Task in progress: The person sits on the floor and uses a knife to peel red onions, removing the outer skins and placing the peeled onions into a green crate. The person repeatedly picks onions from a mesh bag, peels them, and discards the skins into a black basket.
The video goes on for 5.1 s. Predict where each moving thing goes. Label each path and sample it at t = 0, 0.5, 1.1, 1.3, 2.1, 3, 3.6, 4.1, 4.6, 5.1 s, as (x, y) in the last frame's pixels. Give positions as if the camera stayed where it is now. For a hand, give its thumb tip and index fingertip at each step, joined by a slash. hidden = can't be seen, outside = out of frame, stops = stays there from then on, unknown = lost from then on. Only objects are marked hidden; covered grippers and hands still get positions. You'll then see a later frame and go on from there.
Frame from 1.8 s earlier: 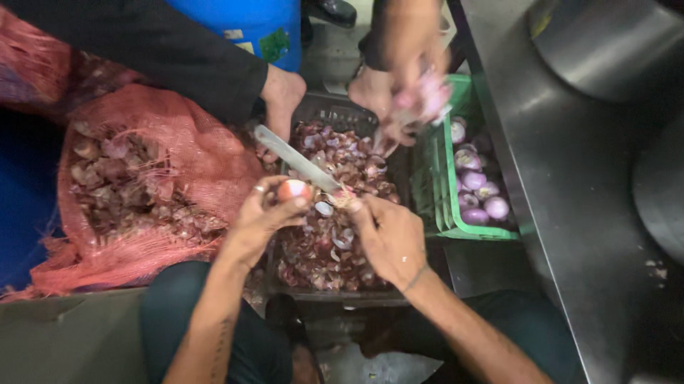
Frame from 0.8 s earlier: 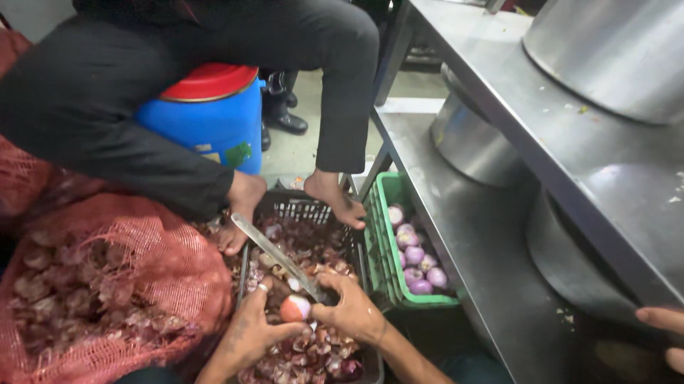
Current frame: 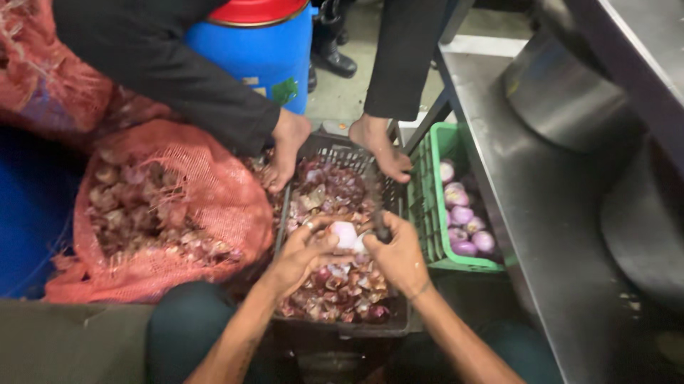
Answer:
long kitchen knife: (375, 201) (354, 185) (373, 187) (372, 180) (362, 188) (332, 207) (339, 201) (343, 192) (332, 203) (320, 206)
small red onion: (343, 235) (344, 237) (334, 235) (329, 233) (338, 228) (347, 235) (349, 233) (343, 226) (344, 230) (339, 227)
left hand: (336, 243)/(344, 226) (340, 244)/(343, 226) (330, 231)/(353, 229) (320, 223)/(349, 225) (322, 228)/(335, 211) (338, 234)/(348, 216) (338, 236)/(350, 219) (330, 227)/(341, 213) (338, 236)/(343, 219) (341, 238)/(343, 211)
right hand: (364, 240)/(361, 234) (351, 246)/(354, 224) (372, 238)/(373, 227) (375, 232)/(390, 220) (380, 234)/(392, 233) (362, 235)/(366, 242) (363, 235)/(370, 239) (376, 228)/(381, 242) (358, 233)/(362, 237) (360, 234)/(370, 240)

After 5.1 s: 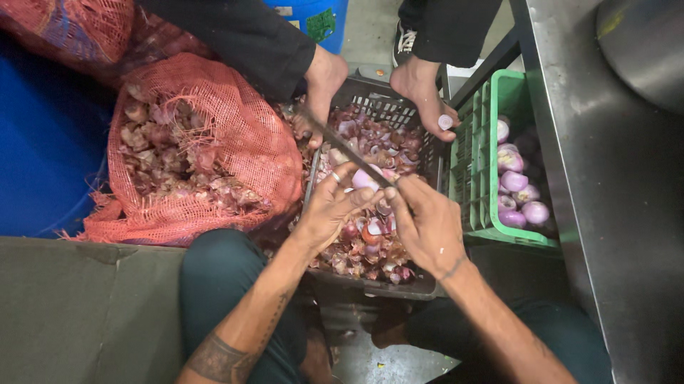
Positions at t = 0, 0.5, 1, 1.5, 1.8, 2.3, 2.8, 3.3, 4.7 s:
long kitchen knife: (351, 154) (361, 145) (349, 158) (348, 155) (391, 132) (404, 152) hidden hidden hidden
small red onion: (368, 179) (368, 180) (370, 186) (365, 185) (363, 178) (362, 176) (548, 183) hidden hidden
left hand: (369, 192)/(373, 162) (371, 196)/(375, 164) (372, 199)/(376, 167) (364, 191)/(374, 172) (361, 188)/(367, 170) (366, 190)/(359, 157) (525, 183)/(528, 147) (546, 209)/(541, 177) (464, 212)/(454, 192)
right hand: (393, 189)/(402, 197) (397, 186)/(407, 199) (396, 190)/(405, 201) (393, 191)/(399, 204) (412, 176)/(414, 198) (395, 195)/(415, 190) (379, 261)/(377, 247) (373, 275)/(368, 259) (382, 272)/(381, 259)

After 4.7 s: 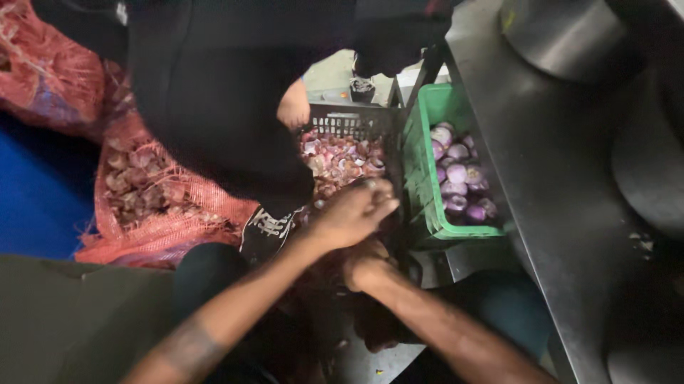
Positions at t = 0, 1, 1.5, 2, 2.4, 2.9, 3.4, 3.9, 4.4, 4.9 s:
long kitchen knife: hidden hidden (325, 264) (315, 246) (319, 249) (250, 267) (355, 215) (355, 165) (386, 157) (349, 173)
red onion with orange-brown skin: hidden hidden hidden hidden hidden hidden (312, 183) (347, 216) (351, 216) (351, 222)
left hand: (393, 203)/(387, 187) (298, 207)/(290, 220) (199, 161)/(196, 162) (224, 168)/(229, 160) (228, 156)/(230, 148) (332, 163)/(345, 168) (305, 164)/(324, 177) (342, 183)/(357, 207) (343, 182)/(364, 215) (345, 186)/(362, 206)
right hand: (343, 273)/(343, 261) (354, 277)/(342, 263) (355, 278)/(361, 280) (338, 263)/(339, 250) (345, 267)/(348, 255) (274, 291)/(273, 278) (379, 242)/(383, 237) (351, 223)/(362, 198) (372, 210)/(372, 207) (353, 220)/(361, 206)

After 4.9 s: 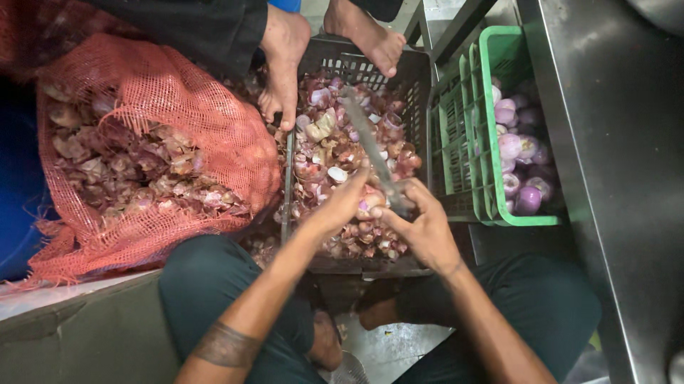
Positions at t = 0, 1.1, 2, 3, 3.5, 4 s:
long kitchen knife: (373, 153) (367, 162) (345, 161) (370, 149) (397, 136) (384, 141)
red onion with orange-brown skin: (369, 203) (364, 196) (360, 194) (354, 167) (379, 179) (374, 194)
left hand: (362, 161)/(380, 182) (357, 169)/(376, 180) (345, 176)/(361, 184) (340, 149)/(352, 155) (362, 156)/(382, 174) (371, 169)/(387, 181)
right hand: (380, 211)/(388, 194) (367, 216)/(389, 202) (364, 211)/(378, 224) (397, 188)/(389, 208) (378, 200)/(400, 179) (392, 196)/(399, 193)

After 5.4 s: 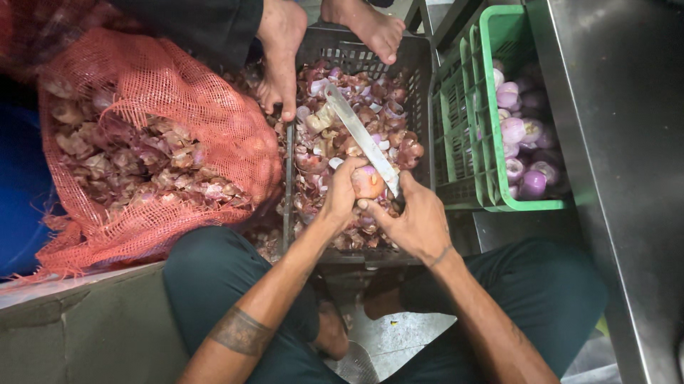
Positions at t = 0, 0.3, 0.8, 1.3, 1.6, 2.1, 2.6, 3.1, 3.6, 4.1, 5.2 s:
long kitchen knife: (364, 143) (364, 144) (354, 147) (351, 151) (369, 126) (384, 117) (378, 115) (379, 112) (378, 120) (384, 129) (411, 114)
red onion with orange-brown skin: (367, 181) (367, 182) (362, 180) (367, 177) (378, 174) (356, 136) (375, 153) (380, 157) (379, 159) stops
left hand: (359, 164)/(372, 169) (355, 167)/(368, 171) (352, 175)/(360, 173) (352, 164)/(371, 169) (369, 157)/(385, 170) (338, 131)/(354, 126) (376, 161)/(376, 139) (379, 163)/(382, 145) (380, 161)/(383, 150) (384, 176)/(386, 152) (374, 169)/(376, 149)
right hand: (364, 206)/(393, 186) (360, 206)/(389, 192) (363, 204)/(382, 200) (368, 195)/(377, 203) (394, 169)/(390, 188) (416, 164)/(414, 185) (405, 171)/(411, 176) (404, 172)/(411, 180) (404, 176)/(410, 174) (399, 168)/(419, 172) (404, 168)/(415, 163)

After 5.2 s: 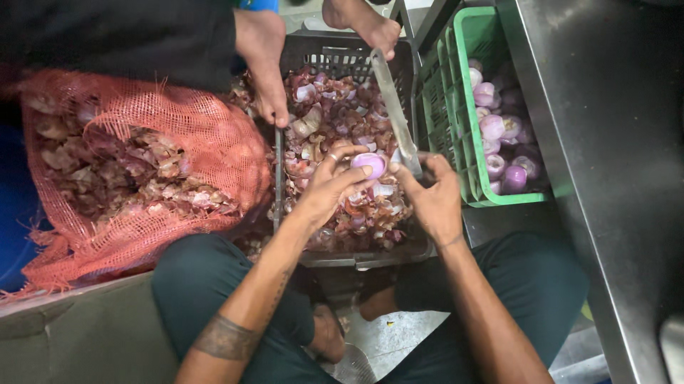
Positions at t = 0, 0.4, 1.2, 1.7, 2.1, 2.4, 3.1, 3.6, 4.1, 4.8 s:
long kitchen knife: (397, 115) (388, 115) (415, 116) (362, 182) (357, 203) (358, 214) (355, 212) (368, 169) (348, 155) (343, 158)
red onion with orange-brown skin: (368, 165) (371, 174) (341, 161) (294, 126) (506, 165) hidden hidden hidden hidden hidden
red onion with pale pink skin: hidden hidden hidden hidden hidden hidden hidden (282, 151) (346, 188) (352, 190)
left hand: (364, 171)/(366, 151) (370, 178)/(372, 160) (331, 161)/(344, 161) (307, 133)/(295, 123) (499, 177)/(468, 102) (262, 154)/(261, 147) (175, 173)/(169, 170) (283, 153)/(283, 153) (337, 167)/(355, 173) (345, 166)/(363, 180)
right hand: (393, 169)/(404, 162) (401, 172)/(410, 167) (419, 177)/(434, 170) (363, 205)/(376, 198) (361, 234)/(374, 220) (364, 237)/(384, 225) (361, 235)/(384, 224) (377, 195)/(383, 207) (350, 210)/(371, 196) (351, 210)/(361, 204)

